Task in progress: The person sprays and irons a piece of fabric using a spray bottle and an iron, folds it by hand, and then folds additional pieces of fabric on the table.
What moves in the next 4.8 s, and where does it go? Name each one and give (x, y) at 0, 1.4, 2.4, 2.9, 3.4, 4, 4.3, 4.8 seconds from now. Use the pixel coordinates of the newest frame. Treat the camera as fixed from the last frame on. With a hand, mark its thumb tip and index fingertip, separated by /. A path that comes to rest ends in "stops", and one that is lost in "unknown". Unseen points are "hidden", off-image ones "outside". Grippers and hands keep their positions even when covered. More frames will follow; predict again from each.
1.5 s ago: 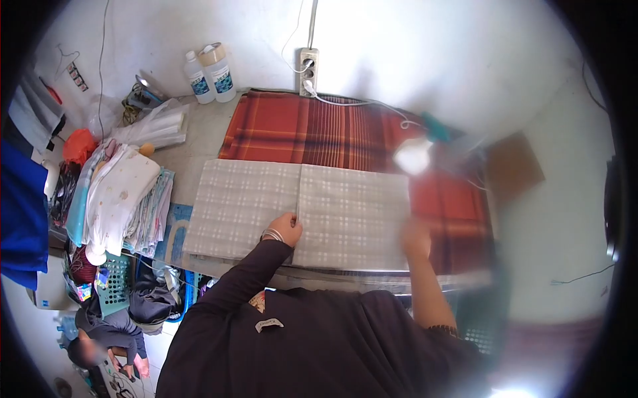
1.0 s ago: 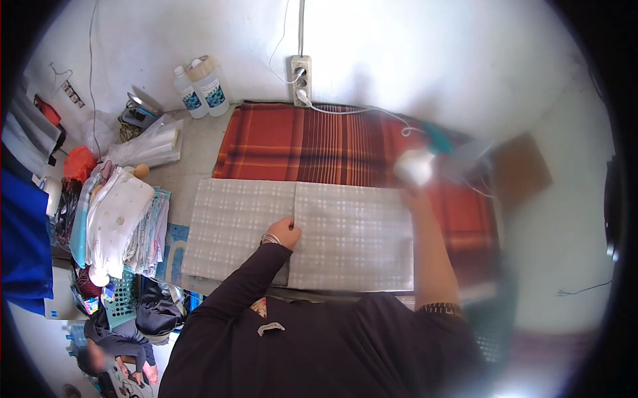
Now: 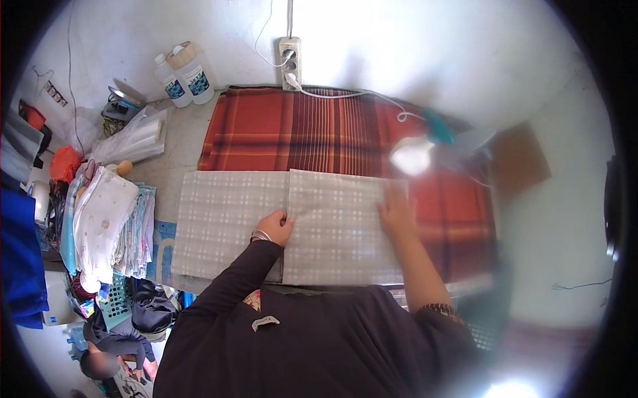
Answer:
white spray bottle with green trigger: (417, 150) (417, 153) (439, 238) (502, 249) (512, 243) stops
clothes iron: (465, 150) (465, 150) (465, 150) (465, 150) (465, 150) (441, 175) (387, 271) (296, 280)
left hand: (292, 220)/(285, 220) (286, 280)/(278, 279) (280, 275)/(278, 273) (370, 264)/(364, 241) (347, 268)/(331, 245) (271, 314)/(259, 307) (261, 322)/(253, 315) (224, 309)/(220, 302)
right hand: (383, 202)/(389, 184) (424, 135)/(433, 128) (415, 210)/(410, 202) (509, 227)/(508, 216) (495, 263)/(494, 258) (446, 171)/(443, 160) (389, 273)/(395, 256) (294, 284)/(302, 266)

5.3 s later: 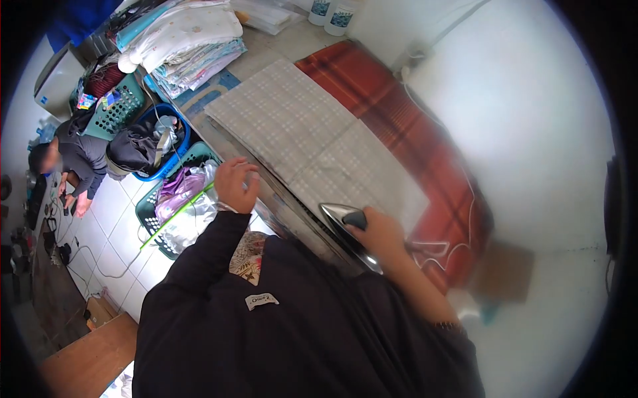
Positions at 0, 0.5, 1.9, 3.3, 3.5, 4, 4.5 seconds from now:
grey checked fabric: (315, 155) (315, 155) (315, 155) (354, 167) (384, 201) (361, 160) (343, 168)
clothes iron: (353, 229) (364, 206) (391, 181) (458, 220) stops
left hand: (256, 175)/(251, 169) (295, 183)/(289, 181) (298, 184)/(291, 181) (362, 190)/(357, 167) (372, 221)/(375, 201) (316, 118)/(323, 130) (308, 131)/(304, 135)
right hand: (349, 228)/(364, 220) (366, 204)/(382, 196) (403, 175)/(411, 168) (461, 231)/(456, 219) (497, 242)/(488, 230) (409, 118)/(404, 123) (364, 166)/(378, 158)

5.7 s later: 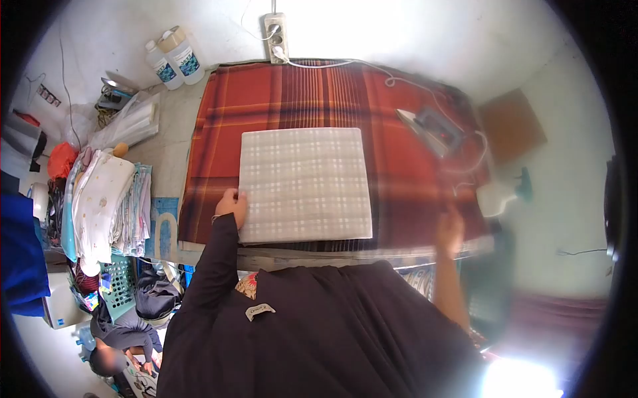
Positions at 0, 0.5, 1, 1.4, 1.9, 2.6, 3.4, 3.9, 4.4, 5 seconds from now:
white spray bottle with green trigger: (500, 195) (498, 192) (371, 208) (316, 172) (386, 201) (448, 203) (453, 211) stops
clothes iron: (433, 131) (433, 131) (433, 131) (433, 131) (433, 131) (433, 131) (379, 152) (340, 227) (268, 228) (249, 232)
left hand: (243, 193)/(237, 193) (241, 231)/(238, 236) (239, 237)/(236, 237) (236, 240)/(234, 239) (237, 238)/(236, 238) (238, 238)/(236, 237) (236, 238)/(235, 238) (234, 239)/(232, 241) (199, 257)/(206, 252) (184, 274)/(188, 273)
right hand: (443, 216)/(450, 206) (510, 180)/(515, 180) (326, 197)/(321, 180) (269, 175)/(266, 168) (351, 188)/(339, 180) (415, 195)/(418, 175) (362, 152)/(369, 138) (331, 238)/(344, 220) (258, 232)/(269, 213) (238, 236)/(243, 215)

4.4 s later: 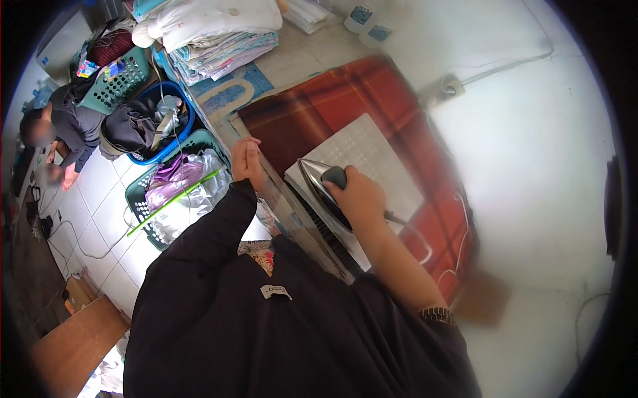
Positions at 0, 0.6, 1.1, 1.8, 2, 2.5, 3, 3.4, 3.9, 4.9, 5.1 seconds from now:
grey checked fabric: (357, 184) (357, 184) (357, 184) (357, 184) (357, 184) (357, 184) (357, 184) (357, 184) (357, 184) (431, 161) (380, 174)
clothes iron: (329, 190) (312, 177) (361, 185) (368, 163) (381, 153) (379, 216) (390, 189) (434, 218) (430, 206) (452, 229) (452, 229)
left hand: (252, 145)/(258, 148) (219, 140)/(220, 143) (296, 169)/(288, 168) (292, 164)/(288, 162) (294, 165)/(290, 162) (293, 166)/(288, 162) (289, 166)/(285, 159) (301, 163)/(298, 153) (332, 170)/(342, 144) (392, 104)/(399, 95) (325, 130)/(337, 128)
right hand: (329, 186)/(349, 184) (311, 171)/(329, 162) (365, 185)/(382, 177) (372, 151)/(385, 146) (384, 148)/(399, 146) (385, 214)/(399, 215) (395, 186)/(406, 184) (433, 206)/(439, 205) (436, 202)/(441, 202) (477, 234)/(487, 222) (403, 263)/(409, 247)

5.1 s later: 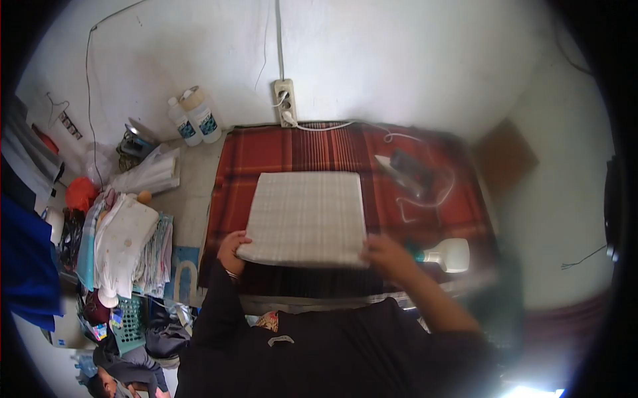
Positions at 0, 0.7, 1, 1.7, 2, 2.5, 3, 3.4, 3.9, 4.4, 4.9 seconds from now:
white spray bottle with green trigger: (446, 256) (380, 257) (307, 231) (365, 278) (395, 246) (429, 259) (418, 260) stops
clothes iron: (407, 173) (407, 173) (407, 173) (407, 173) (407, 173) (407, 173) (392, 173) (291, 254) (336, 263) (264, 260) (246, 254)
left hand: (241, 247)/(244, 238) (245, 264)/(239, 264) (242, 265)/(240, 264) (243, 265)/(239, 265) (244, 265)/(240, 264) (244, 266)/(240, 265) (242, 266)/(239, 265) (241, 266)/(236, 264) (240, 266)/(234, 261) (216, 270)/(216, 268) (197, 275)/(203, 270)
right hand: (382, 259)/(369, 249) (358, 250)/(359, 235) (282, 211)/(279, 204) (350, 246)/(348, 237) (380, 216)/(380, 211) (423, 246)/(421, 224) (379, 161)/(387, 155) (284, 258)/(291, 244) (328, 264)/(342, 251) (256, 260)/(266, 246) (235, 250)/(243, 236)

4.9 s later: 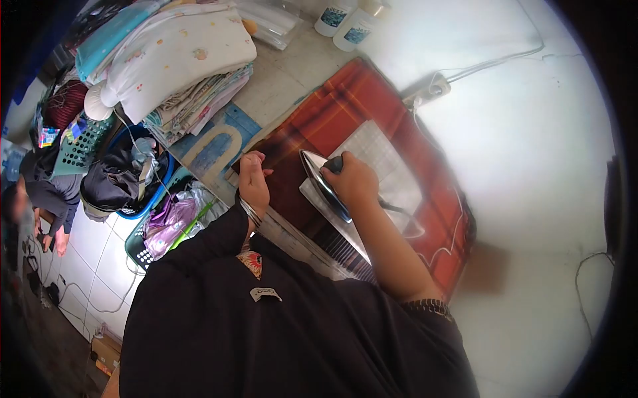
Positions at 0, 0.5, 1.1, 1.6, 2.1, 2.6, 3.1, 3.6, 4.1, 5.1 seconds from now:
clothes iron: (327, 183) (371, 253) (372, 158) (365, 160) (369, 153) (377, 160) (376, 193) (392, 181) (404, 179) (404, 220)
left hand: (252, 159)/(262, 159) (308, 183)/(301, 181) stops
right hand: (326, 173)/(343, 167) (369, 247)/(386, 243) (371, 146)/(385, 145) (367, 149)/(377, 146) (373, 140)/(384, 137) (379, 149)/(387, 145) (374, 206)/(388, 193) (390, 184)/(403, 178) (407, 170)/(419, 170) (416, 208)/(422, 209)

